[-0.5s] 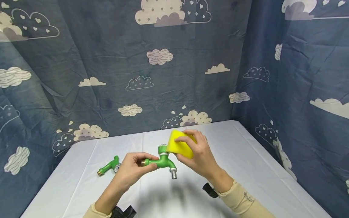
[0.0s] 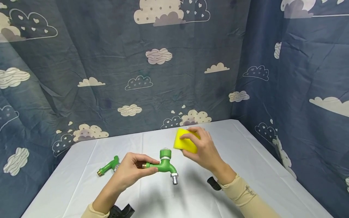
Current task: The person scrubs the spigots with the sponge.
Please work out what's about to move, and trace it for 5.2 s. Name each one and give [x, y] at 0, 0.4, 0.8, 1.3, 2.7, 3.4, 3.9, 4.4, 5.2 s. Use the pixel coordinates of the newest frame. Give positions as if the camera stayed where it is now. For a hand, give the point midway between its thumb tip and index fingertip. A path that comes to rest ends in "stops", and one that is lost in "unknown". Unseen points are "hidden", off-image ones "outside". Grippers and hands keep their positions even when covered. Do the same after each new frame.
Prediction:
yellow sponge: [186, 140] [196, 133] [196, 133] [195, 133] [199, 148] [201, 152] [193, 153] [180, 164] [183, 167]
green spigot with silver nozzle: [165, 166] [142, 151] [138, 143] [142, 141] stops
green spigot with chrome and blue cap: [112, 164] [112, 164] [112, 164] [112, 164] [112, 164] [111, 162] [131, 150] [166, 177] [171, 172]
left hand: [163, 165] [145, 151] [140, 143] [148, 145] [121, 152] [118, 162] [140, 151] [178, 166] [177, 168]
right hand: [187, 144] [196, 135] [196, 135] [196, 135] [198, 149] [199, 153] [192, 157] [177, 171] [182, 173]

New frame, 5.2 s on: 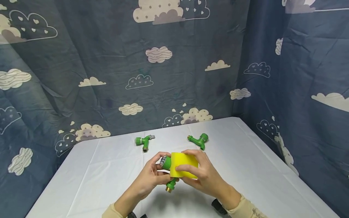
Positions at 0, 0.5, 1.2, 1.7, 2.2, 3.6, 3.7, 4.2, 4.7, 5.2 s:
yellow sponge: [184, 165] [190, 157] [190, 157] [187, 163] [189, 159] [192, 154] [194, 152] [189, 157] [181, 162] [184, 166]
green spigot with chrome and blue cap: [172, 170] [172, 166] [173, 167] [172, 167] [172, 167] [174, 157] [173, 156] [177, 168] [167, 159] [158, 143]
left hand: [179, 166] [177, 164] [176, 162] [174, 164] [172, 165] [170, 155] [169, 155] [174, 162] [169, 158] [155, 148]
right hand: [183, 171] [189, 163] [188, 164] [186, 168] [191, 158] [193, 158] [193, 157] [189, 161] [181, 167] [182, 171]

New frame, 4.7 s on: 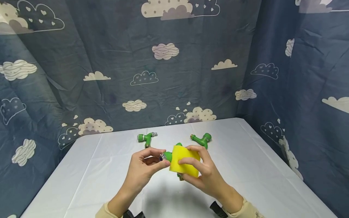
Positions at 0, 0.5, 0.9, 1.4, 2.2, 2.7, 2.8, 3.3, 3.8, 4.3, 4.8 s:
yellow sponge: [185, 161] [187, 165] [194, 157] [194, 160] [188, 168] [185, 164] [183, 166] [186, 163] [191, 157] [191, 161] [192, 169]
green spigot with chrome and blue cap: [170, 157] [162, 141] [168, 144] [179, 154] [166, 139] [170, 153] [170, 159] [172, 158] [179, 169] [181, 170] [178, 163]
left hand: [173, 156] [158, 145] [163, 148] [174, 155] [162, 145] [169, 151] [175, 155] [176, 157] [178, 163] [176, 163] [172, 156]
right hand: [185, 166] [186, 170] [196, 160] [198, 153] [194, 151] [187, 166] [184, 169] [187, 165] [191, 160] [196, 151] [193, 154]

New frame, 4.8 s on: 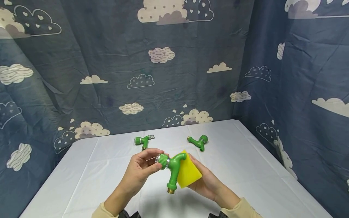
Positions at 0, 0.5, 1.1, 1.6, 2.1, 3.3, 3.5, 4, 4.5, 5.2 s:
yellow sponge: [188, 170] [188, 164] [182, 158] [178, 166] [185, 153] [181, 163] [182, 162] [176, 157] [184, 144] [182, 150]
green spigot with chrome and blue cap: [174, 164] [161, 145] [172, 168] [164, 159] [169, 166] [172, 152] [165, 142] [164, 143] [165, 148] [168, 156]
left hand: [169, 157] [157, 147] [171, 159] [170, 158] [166, 163] [164, 152] [158, 146] [160, 147] [162, 153] [167, 157]
right hand: [189, 155] [192, 155] [183, 163] [179, 170] [186, 157] [183, 149] [186, 150] [177, 163] [184, 150] [182, 154]

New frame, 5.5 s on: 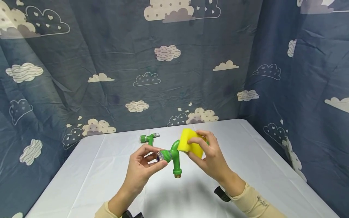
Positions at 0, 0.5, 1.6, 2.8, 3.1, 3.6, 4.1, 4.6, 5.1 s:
yellow sponge: [191, 143] [191, 146] [185, 156] [180, 152] [181, 149] [180, 154] [180, 157] [182, 160] [178, 156]
green spigot with chrome and blue cap: [174, 154] [168, 148] [171, 146] [163, 161] [177, 167] [171, 150] [171, 153] [164, 146] [161, 145]
left hand: [169, 156] [161, 145] [173, 144] [176, 163] [177, 172] [171, 155] [172, 146] [164, 145] [161, 147]
right hand: [192, 147] [194, 143] [188, 152] [180, 159] [182, 150] [183, 142] [181, 148] [182, 151] [181, 154]

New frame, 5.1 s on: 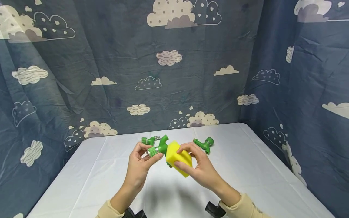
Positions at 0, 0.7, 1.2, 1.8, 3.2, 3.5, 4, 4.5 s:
yellow sponge: [179, 159] [186, 158] [186, 161] [180, 156] [195, 155] [209, 150] [223, 145] [230, 141]
green spigot with chrome and blue cap: [162, 148] [170, 153] [167, 147] [165, 145] [147, 138] [139, 145] [129, 157] [128, 159]
left hand: [163, 150] [166, 153] [165, 150] [166, 154] [149, 146] [140, 151] [131, 161] [129, 165]
right hand: [182, 157] [186, 150] [190, 149] [182, 161] [201, 143] [214, 140] [228, 136] [231, 135]

